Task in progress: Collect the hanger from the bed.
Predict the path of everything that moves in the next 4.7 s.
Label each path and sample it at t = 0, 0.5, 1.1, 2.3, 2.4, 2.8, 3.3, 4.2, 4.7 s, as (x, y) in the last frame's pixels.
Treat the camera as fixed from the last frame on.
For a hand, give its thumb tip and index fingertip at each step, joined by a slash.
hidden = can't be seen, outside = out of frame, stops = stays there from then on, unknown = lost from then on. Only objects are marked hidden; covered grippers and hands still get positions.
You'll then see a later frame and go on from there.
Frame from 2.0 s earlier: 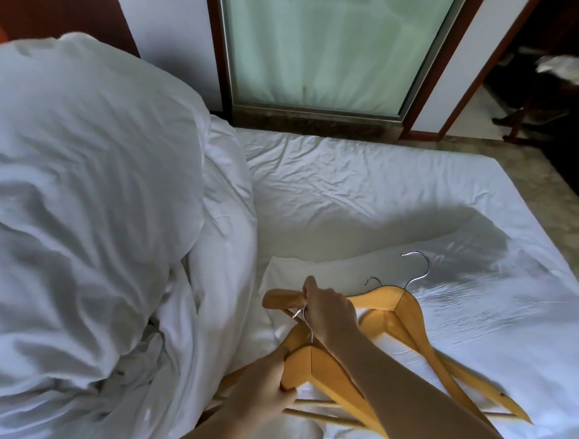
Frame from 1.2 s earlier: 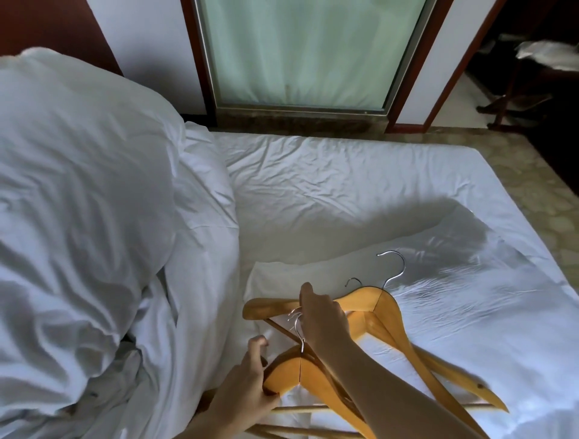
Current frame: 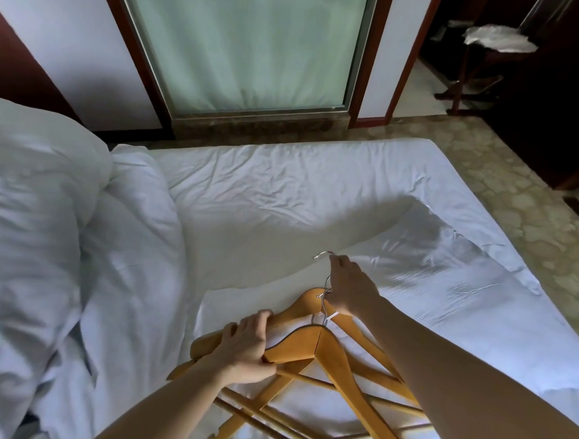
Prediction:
bunch of wooden hangers: (318, 355) (314, 347) (331, 431) outside outside outside outside (406, 420) (391, 403)
wide-shouldered wooden hanger: (317, 304) (310, 307) (306, 355) (350, 345) (354, 343) (349, 324) (318, 294) (331, 293) (351, 311)
left hand: (279, 360)/(276, 313) (280, 365)/(278, 314) (279, 374)/(278, 354) outside outside outside (215, 415)/(227, 397) outside/(262, 431) unknown
right hand: (327, 292)/(329, 253) (314, 284)/(313, 249) (356, 333)/(332, 317) (386, 350)/(372, 321) (371, 366)/(373, 321) (371, 388)/(360, 285) (383, 391)/(356, 379) (354, 263)/(364, 216) (360, 252)/(375, 246)

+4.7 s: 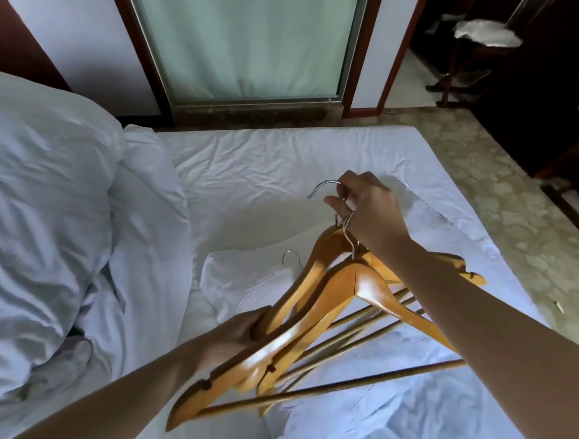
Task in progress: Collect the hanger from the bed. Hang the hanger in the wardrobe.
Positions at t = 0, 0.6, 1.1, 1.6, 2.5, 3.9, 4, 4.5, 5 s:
bunch of wooden hangers: (348, 299) (346, 336) (376, 329) (507, 303) hidden hidden hidden hidden hidden
wide-shouldered wooden hanger: (326, 248) (335, 293) (365, 280) (489, 190) hidden hidden hidden hidden hidden
slim wooden hanger: (304, 287) (304, 287) (328, 246) (426, 260) hidden hidden hidden hidden hidden
right hand: (329, 194)/(341, 190) (333, 252)/(327, 231) (372, 247)/(370, 219) (546, 105)/outside unknown

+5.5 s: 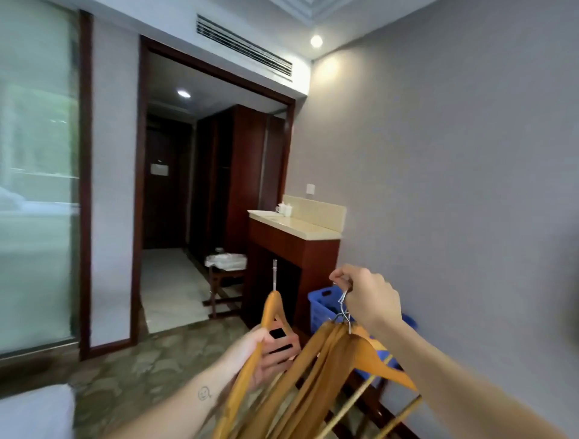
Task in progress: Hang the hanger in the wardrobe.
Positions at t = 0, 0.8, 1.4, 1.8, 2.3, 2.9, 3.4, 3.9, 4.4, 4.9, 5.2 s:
bunch of wooden hangers: (337, 362) (236, 251) (204, 227) (174, 216) (136, 212) (78, 214) (1, 209) outside outside outside outside
slim wooden hanger: (271, 315) (228, 235) (195, 214) (166, 202) hidden hidden hidden hidden hidden hidden hidden
left hand: (275, 348)/(287, 328) (235, 247)/(231, 248) (202, 226)/(193, 225) (171, 215)/(164, 213) (134, 210)/(130, 205) (86, 203)/(70, 199) (9, 199)/outside outside outside outside outside
right hand: (343, 275)/(331, 275) (234, 216)/(229, 216) (202, 203)/(194, 193) (173, 191)/(161, 184) (132, 189)/(122, 184) (66, 188)/(56, 184) outside outside outside outside outside

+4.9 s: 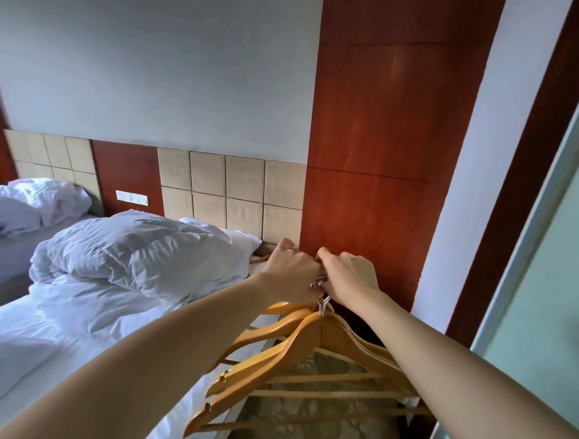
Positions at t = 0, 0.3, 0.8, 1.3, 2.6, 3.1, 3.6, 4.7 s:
bunch of wooden hangers: (315, 342) (288, 298) (279, 274) (309, 247) (295, 218) (303, 235) (299, 240) (293, 199)
wide-shouldered wooden hanger: (257, 261) (257, 261) (257, 261) (257, 261) (257, 261) (257, 261) (248, 262) (259, 192)
left hand: (323, 282)/(313, 276) (297, 258)/(293, 251) (288, 242)/(285, 240) (309, 223)/(307, 221) (262, 230)/(260, 230) (255, 270)/(250, 269) (249, 275)/(238, 268) (250, 200)/(250, 200)
right hand: (318, 274)/(318, 250) (293, 255)/(293, 244) (288, 238)/(291, 239) (310, 222)/(309, 220) (296, 209)/(298, 208) (306, 232)/(305, 228) (304, 238)/(303, 233) (296, 190)/(293, 185)

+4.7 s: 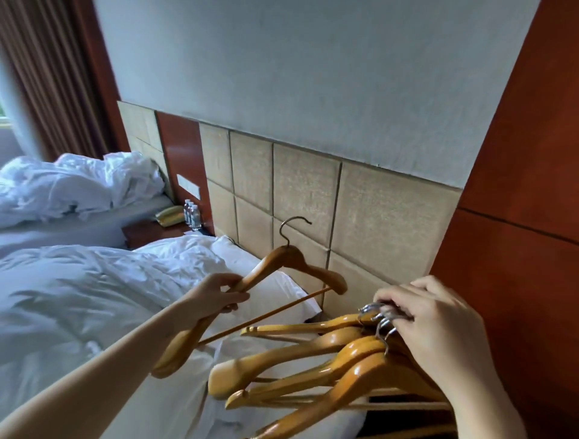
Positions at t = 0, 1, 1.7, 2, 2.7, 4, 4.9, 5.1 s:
bunch of wooden hangers: (366, 373) (191, 397) outside outside hidden hidden hidden hidden
wide-shouldered wooden hanger: (282, 267) (80, 406) hidden hidden hidden hidden hidden hidden
left hand: (246, 294)/(249, 291) (75, 425)/(79, 397) outside unknown
right hand: (390, 321)/(379, 307) (164, 326)/(136, 306) outside unknown

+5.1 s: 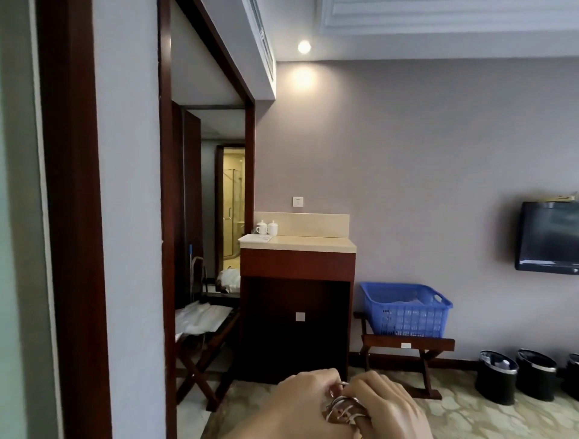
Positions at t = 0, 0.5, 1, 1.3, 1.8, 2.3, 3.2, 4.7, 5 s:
bunch of wooden hangers: (344, 418) (342, 343) (326, 319) (308, 303) (287, 280) (282, 268) (246, 253) (172, 247) (150, 246)
left hand: (351, 385)/(345, 386) (349, 324)/(340, 320) (329, 295)/(321, 291) (310, 281)/(303, 278) (291, 261)/(287, 259) (282, 253)/(279, 250) (245, 236)/(240, 237) (166, 236)/(159, 230) (143, 232)/(141, 232)
right hand: (338, 418)/(339, 414) (336, 348)/(338, 333) (321, 305)/(319, 293) (305, 287)/(303, 278) (287, 265)/(286, 258) (280, 256)/(278, 250) (241, 236)/(239, 235) (165, 232)/(163, 230) (143, 232)/(140, 230)

